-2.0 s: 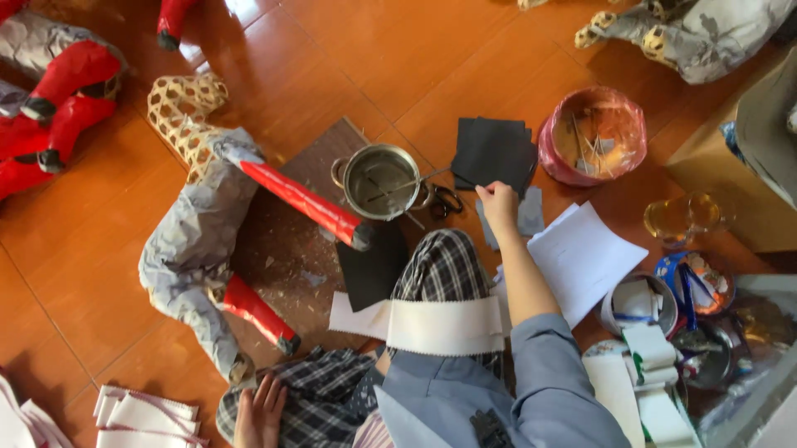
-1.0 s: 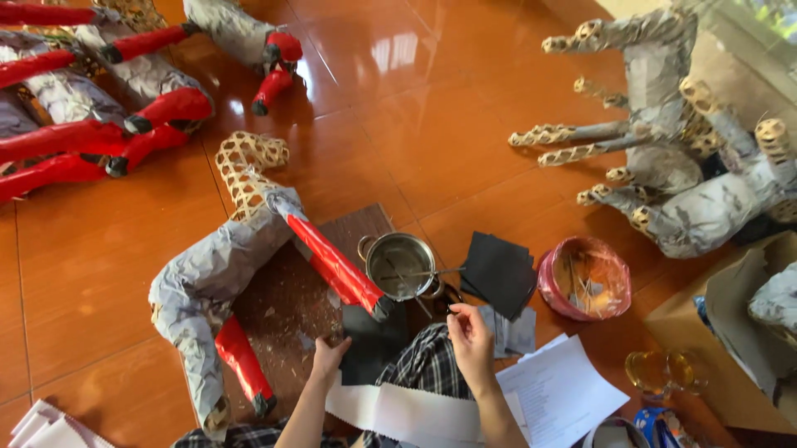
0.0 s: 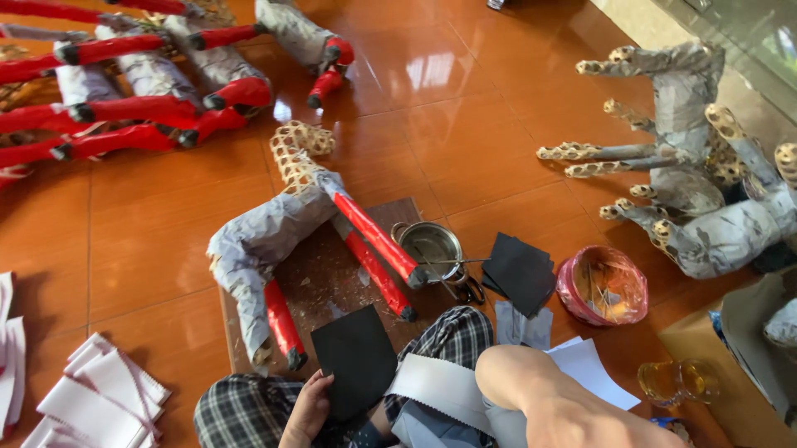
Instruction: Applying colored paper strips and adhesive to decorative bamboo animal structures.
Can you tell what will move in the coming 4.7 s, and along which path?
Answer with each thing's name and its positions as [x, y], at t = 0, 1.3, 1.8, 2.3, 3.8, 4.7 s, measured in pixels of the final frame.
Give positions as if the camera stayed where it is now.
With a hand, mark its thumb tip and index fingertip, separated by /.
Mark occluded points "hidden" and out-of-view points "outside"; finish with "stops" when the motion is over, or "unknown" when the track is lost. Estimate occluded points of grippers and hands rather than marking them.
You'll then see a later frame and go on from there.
bamboo horse frame with grey body and red legs: [281, 224] [281, 224] [281, 224] [281, 224] [277, 247] [259, 249]
black paper square: [355, 361] [340, 364] [329, 375] [286, 377] [289, 370] [281, 367]
left hand: [333, 375]/[338, 365] [319, 389]/[331, 363] [312, 382]/[318, 372] [264, 377]/[284, 366] [282, 350]/[272, 338] [283, 344]/[260, 330]
right hand: [628, 439]/[603, 423] [393, 332]/[377, 348] [361, 345]/[354, 335] [327, 340]/[324, 317] [269, 340]/[281, 306] [348, 353]/[336, 355]

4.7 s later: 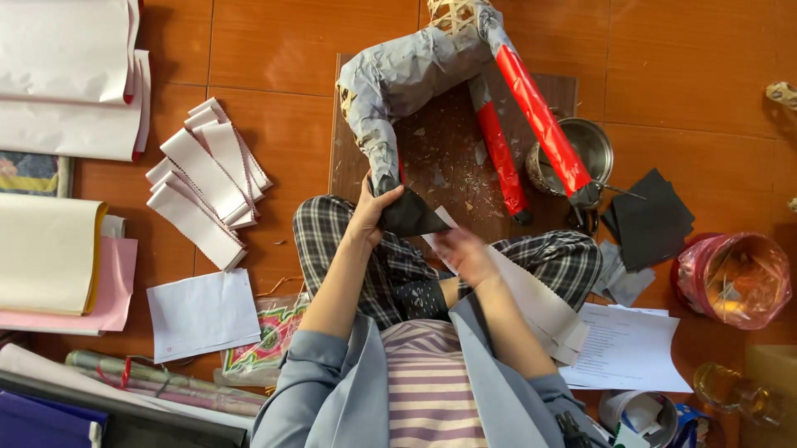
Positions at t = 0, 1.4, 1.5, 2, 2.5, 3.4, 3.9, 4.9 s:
bamboo horse frame with grey body and red legs: [411, 72] [420, 63] [418, 65] [420, 81] [418, 85] [414, 93] [415, 90] [422, 91]
black paper square: [408, 215] [393, 213] [394, 213] [388, 222] [384, 218] [377, 231] [375, 229] [388, 226]
red paper strip with white back: [529, 299] [529, 299] [529, 299] [529, 299] [526, 300] [521, 311] [553, 223] [597, 274]
left hand: [401, 188]/[377, 163] [398, 185]/[401, 182] [396, 182]/[401, 178] [385, 184]/[394, 188] [380, 181]/[393, 186] [374, 195]/[385, 201] [368, 196]/[381, 200] [379, 189]/[389, 200]
right hand: [456, 225]/[442, 220] [399, 196]/[400, 185] [399, 194]/[399, 184] [391, 200]/[394, 186] [455, 254]/[460, 238] [434, 233]/[430, 226] [562, 158]/[564, 159] [441, 189]/[437, 171]

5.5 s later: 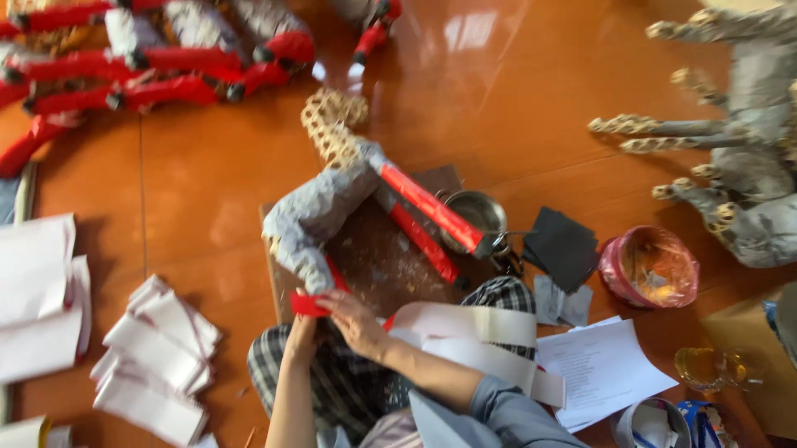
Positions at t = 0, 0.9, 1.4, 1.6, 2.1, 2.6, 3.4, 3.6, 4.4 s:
bamboo horse frame with grey body and red legs: [324, 205] [311, 193] [311, 193] [311, 193] [313, 195] [323, 199] [333, 204] [333, 200] [326, 208]
black paper square: [334, 326] [343, 322] [343, 322] [343, 322] [343, 322] [354, 323] [373, 325] [371, 322] [364, 331]
red paper strip with white back: [417, 319] [371, 275] [387, 291] [386, 290] [384, 285] [359, 347] [345, 369] [338, 378] [271, 385]
left hand: [311, 298]/[326, 298] [309, 312]/[316, 309] [318, 309]/[329, 311] [318, 310]/[313, 305] [343, 301]/[335, 291] [355, 299]/[347, 287] [301, 335]/[270, 325] [322, 322]/[338, 336] [296, 309]/[251, 313]
right hand: [332, 317]/[317, 302] [362, 292]/[360, 288] [359, 297]/[359, 293] [359, 298]/[360, 297] [363, 302]/[361, 298] [328, 296]/[343, 279] [351, 279]/[351, 290] [348, 271]/[346, 287] [345, 280]/[339, 292]

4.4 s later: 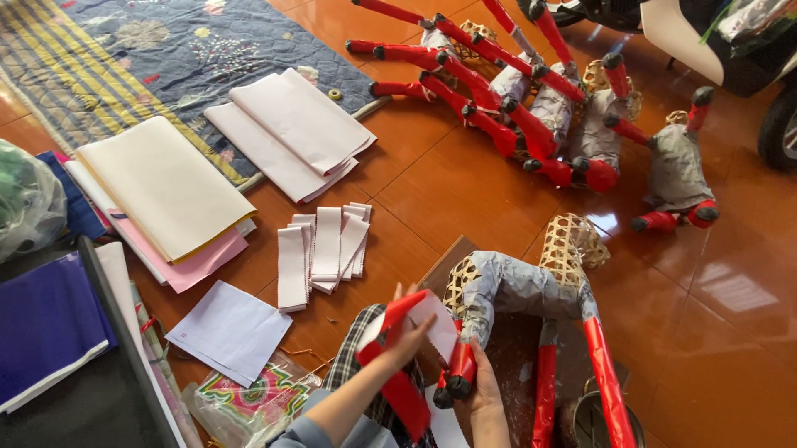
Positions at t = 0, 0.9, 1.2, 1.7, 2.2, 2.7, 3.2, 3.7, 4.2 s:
bamboo horse frame with grey body and red legs: [521, 284] [519, 279] [513, 279] [515, 278] [517, 280] [496, 273] [514, 280] [520, 281] [508, 275]
black paper square: [458, 386] hidden hidden hidden hidden hidden [439, 379] [442, 378] [433, 378]
red paper strip with white back: [398, 342] [529, 361] [474, 346] [483, 367] [453, 355] [470, 328] [486, 357] [444, 339] [488, 315]
left hand: [435, 315]/[412, 284] [481, 339]/[476, 304] [471, 352]/[471, 338] [456, 357]/[440, 323] [445, 339]/[424, 300] [507, 337]/[518, 308] [458, 347]/[440, 308] [451, 321]/[430, 288] [493, 339]/[499, 294]
right hand: [476, 338]/[459, 338] [523, 362]/[518, 335] [490, 350]/[491, 344] [461, 356]/[461, 349] [447, 323]/[438, 323] [483, 341]/[480, 327] [470, 356]/[457, 358] [461, 308]/[443, 309] [491, 340]/[476, 322]

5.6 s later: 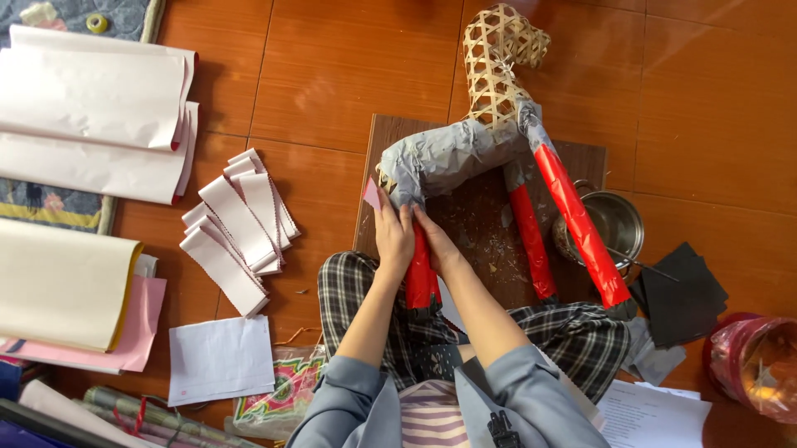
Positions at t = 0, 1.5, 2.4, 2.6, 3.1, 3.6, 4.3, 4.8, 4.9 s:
bamboo horse frame with grey body and red legs: [451, 154] [481, 159] [314, 237] [314, 219] [322, 196] [360, 209] stops
black paper square: [423, 310] [456, 338] outside outside [440, 419] [456, 392] stops
red paper strip with white back: [417, 261] [438, 240] [392, 322] [393, 308] [406, 307] [436, 312] stops
red paper strip with white back: [529, 361] [529, 361] [529, 361] [529, 361] [529, 361] [533, 391] [472, 338] [466, 333] [468, 331]
left hand: [403, 206]/[379, 187] [390, 190]/[364, 156] [343, 311]/[329, 285] [341, 306]/[320, 274] [268, 313]/[291, 283] [451, 353]/[453, 359] [414, 306]/[425, 298] [408, 303]/[420, 301] [403, 316]/[405, 326]
right hand: [414, 207]/[397, 209] [418, 255]/[436, 224] [402, 323]/[398, 271] [399, 313]/[398, 263] [457, 305]/[471, 272] [472, 338]/[482, 315] [480, 322]/[476, 314] [471, 325]/[468, 323] [473, 323]/[472, 325]

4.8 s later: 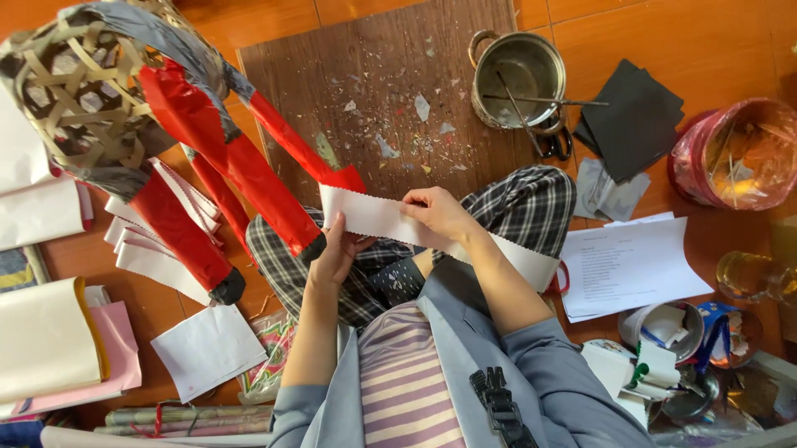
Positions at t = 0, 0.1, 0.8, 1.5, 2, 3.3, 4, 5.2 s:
red paper strip with white back: [405, 221] [404, 219] [490, 233] [460, 209] [390, 184] [402, 162] stops
thin glue applicator sticks: [543, 101] [543, 101] [543, 101] [543, 101] [543, 101] [539, 102] [447, 176] [386, 107]
left hand: [339, 214]/[354, 209] [346, 230]/[355, 240] [394, 242]/[390, 238] [384, 206]/[390, 208] [381, 182]/[374, 169] [400, 208]/[395, 203] [406, 202]/[404, 201] [414, 215]/[417, 202]
right hand: [401, 210]/[401, 211] [403, 208]/[407, 212] [397, 235]/[406, 233] [440, 150]/[438, 169] [392, 173]/[389, 166] [552, 123]/[557, 116] [465, 197]/[464, 180] [408, 137]/[399, 113]

